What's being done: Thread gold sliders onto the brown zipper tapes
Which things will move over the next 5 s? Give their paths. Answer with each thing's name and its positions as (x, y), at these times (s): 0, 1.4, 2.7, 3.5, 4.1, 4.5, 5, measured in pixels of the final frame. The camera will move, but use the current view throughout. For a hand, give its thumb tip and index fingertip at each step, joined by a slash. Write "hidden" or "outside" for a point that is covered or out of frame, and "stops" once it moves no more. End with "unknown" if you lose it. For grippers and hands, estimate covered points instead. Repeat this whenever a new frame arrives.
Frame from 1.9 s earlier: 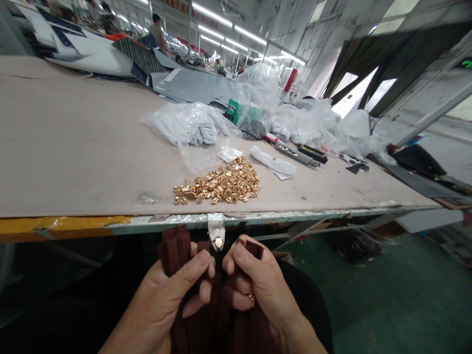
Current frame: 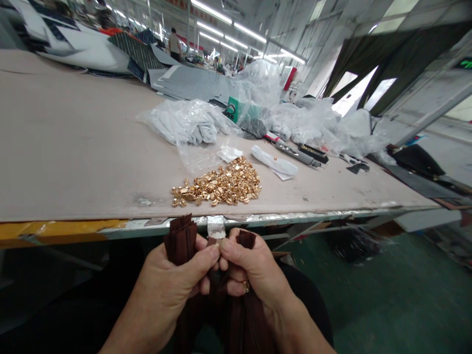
bundle of brown zipper tapes: (217, 300) (215, 280) (190, 303) (215, 293) (216, 279) (218, 294) (218, 305)
gold zipper slider: hidden hidden (211, 254) (215, 248) (218, 246) stops
left hand: (226, 245)/(214, 261) (231, 250)/(221, 264) (213, 259)/(211, 286) (225, 273)/(218, 281) (227, 274)/(224, 273) (225, 269)/(220, 285) (223, 266)/(216, 271)
right hand: (222, 241)/(231, 257) (212, 200)/(221, 218) (223, 275)/(205, 264) (206, 268)/(213, 256) (216, 266)/(227, 274) (225, 269)/(220, 273) (228, 274)/(225, 277)

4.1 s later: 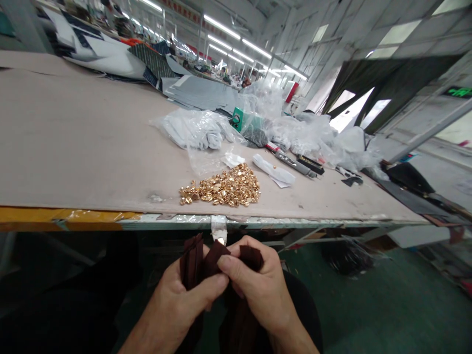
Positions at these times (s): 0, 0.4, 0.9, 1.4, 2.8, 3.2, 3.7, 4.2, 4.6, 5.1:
bundle of brown zipper tapes: (218, 270) (219, 284) (219, 292) (218, 296) (221, 272) (215, 263) (205, 263) (201, 261) (185, 275) (208, 277)
gold zipper slider: hidden hidden hidden hidden hidden hidden hidden hidden (200, 243) (217, 250)
left hand: (227, 266)/(224, 267) (227, 261)/(221, 277) (225, 259)/(217, 265) (218, 256)/(209, 274) (222, 241)/(214, 270) (214, 236)/(208, 271) (238, 261)/(225, 274) (211, 245)/(199, 264) (205, 245)/(207, 265) (218, 256)/(217, 263)
right hand: (218, 258)/(228, 266) (226, 262)/(221, 266) (228, 266)/(226, 269) (231, 252)/(236, 264) (226, 231)/(233, 246) (222, 215)/(228, 227) (200, 222)/(211, 220) (184, 206)/(187, 209) (205, 229)/(196, 232) (224, 258)/(213, 258)

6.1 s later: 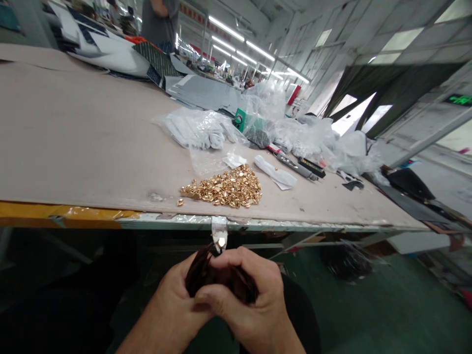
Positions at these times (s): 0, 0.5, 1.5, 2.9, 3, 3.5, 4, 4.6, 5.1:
bundle of brown zipper tapes: (219, 278) (218, 291) (220, 297) (218, 285) (218, 285) (221, 282) (220, 282) (220, 285) (221, 272)
gold zipper slider: hidden (251, 316) (250, 327) (243, 305) (242, 305) (247, 295) (248, 296) (247, 298) (249, 285)
left hand: (232, 294)/(226, 281) (207, 250)/(208, 271) (215, 252)/(204, 278) (222, 246)/(206, 261) (221, 246)/(206, 261) (225, 241)/(210, 258) (220, 243)/(207, 262) (221, 243)/(208, 261) (219, 239)/(212, 266)
right hand: (197, 298)/(208, 273) (229, 263)/(230, 264) (234, 257)/(230, 271) (226, 250)/(225, 263) (226, 250)/(225, 262) (226, 242)/(229, 254) (225, 253)/(236, 263) (226, 255)/(237, 262) (224, 236)/(232, 248)

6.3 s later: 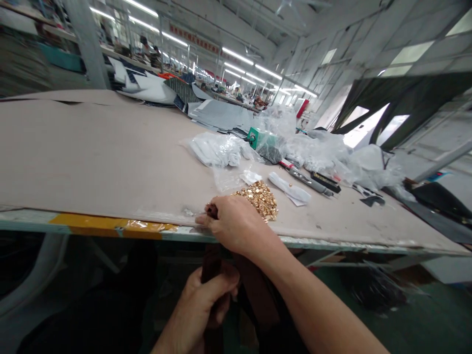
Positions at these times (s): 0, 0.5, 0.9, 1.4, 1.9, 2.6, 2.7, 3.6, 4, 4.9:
bundle of brown zipper tapes: (225, 275) (233, 295) (240, 298) (237, 300) (242, 299) (245, 303) (250, 306) (245, 300) (245, 297) (247, 291)
gold zipper slider: hidden hidden hidden hidden hidden hidden (282, 332) (272, 323) (272, 321) (272, 310)
gold zipper slider: hidden hidden hidden hidden hidden hidden (268, 327) (259, 320) (258, 318) (258, 307)
gold zipper slider: hidden hidden (243, 272) (245, 255) stops
left hand: (239, 266)/(233, 288) (231, 262)/(232, 276) (230, 253)/(236, 275) (224, 255)/(245, 296) (232, 258)/(232, 279) (247, 271)/(240, 280) (242, 265)/(238, 279) (249, 262)/(233, 274) (249, 262)/(236, 273) (252, 255)/(236, 267)
right hand: (198, 219)/(211, 227) (242, 245)/(243, 259) (244, 260)/(241, 268) (240, 276)/(243, 271) (247, 282)/(251, 284) (243, 286)/(251, 282) (260, 265)/(252, 281) (250, 264)/(257, 275) (250, 263)/(256, 277) (250, 257)/(255, 268)

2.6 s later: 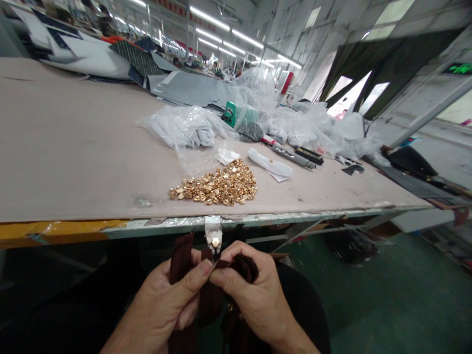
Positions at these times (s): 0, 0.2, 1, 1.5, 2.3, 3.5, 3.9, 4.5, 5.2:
bundle of brown zipper tapes: (212, 295) (216, 299) (212, 292) (213, 289) (214, 282) (216, 263) (207, 268) (204, 281) (203, 284)
gold zipper slider: hidden (250, 320) (244, 311) (242, 309) (242, 298) hidden hidden hidden hidden
gold zipper slider: hidden (236, 318) (229, 309) (228, 308) (227, 296) hidden hidden hidden hidden
left hand: (215, 260)/(211, 269) (208, 255)/(206, 269) (216, 250)/(199, 266) (218, 249)/(204, 263) (220, 242)/(205, 257) (221, 254)/(213, 276) (211, 248)/(206, 265) (213, 253)/(214, 291) (209, 253)/(209, 264)
right hand: (208, 278)/(221, 270) (227, 251)/(223, 269) (219, 251)/(231, 261) (219, 251)/(228, 263) (217, 244)/(227, 254) (216, 209)/(218, 208) (204, 201)/(212, 204) (218, 264)/(213, 275) (222, 267)/(207, 264)

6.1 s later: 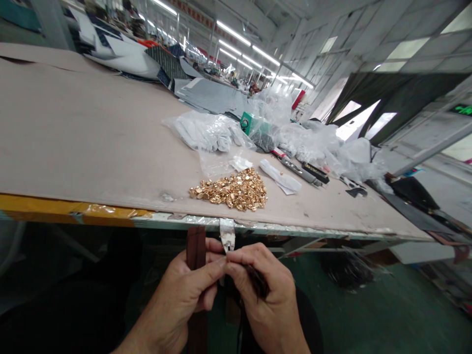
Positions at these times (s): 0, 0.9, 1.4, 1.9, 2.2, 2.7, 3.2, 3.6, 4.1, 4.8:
bundle of brown zipper tapes: (218, 283) (232, 282) (228, 283) (224, 294) (227, 298) (225, 294) (227, 287) (230, 273) (229, 271) (221, 262)
gold zipper slider: hidden hidden hidden hidden (244, 310) (239, 306) (236, 300) hidden hidden hidden
gold zipper slider: (226, 258) (229, 244) (229, 244) (229, 244) (229, 244) (229, 244) (229, 244) (229, 243) (230, 242) hidden
left hand: (232, 253)/(223, 248) (253, 296)/(244, 299) (233, 261)/(226, 277) (230, 262)/(222, 271) (227, 252)/(217, 273) (230, 251)/(215, 271) (232, 249)/(219, 261) (232, 241)/(224, 265) (232, 233)/(225, 251) (228, 250)/(220, 267)
right hand: (232, 267)/(222, 266) (218, 282)/(226, 280) (229, 269)/(228, 273) (224, 276)/(233, 271) (243, 252)/(244, 266) (236, 251)/(242, 263) (234, 249)/(238, 258) (234, 234)/(238, 251) (236, 198)/(244, 213) (230, 205)/(232, 210)

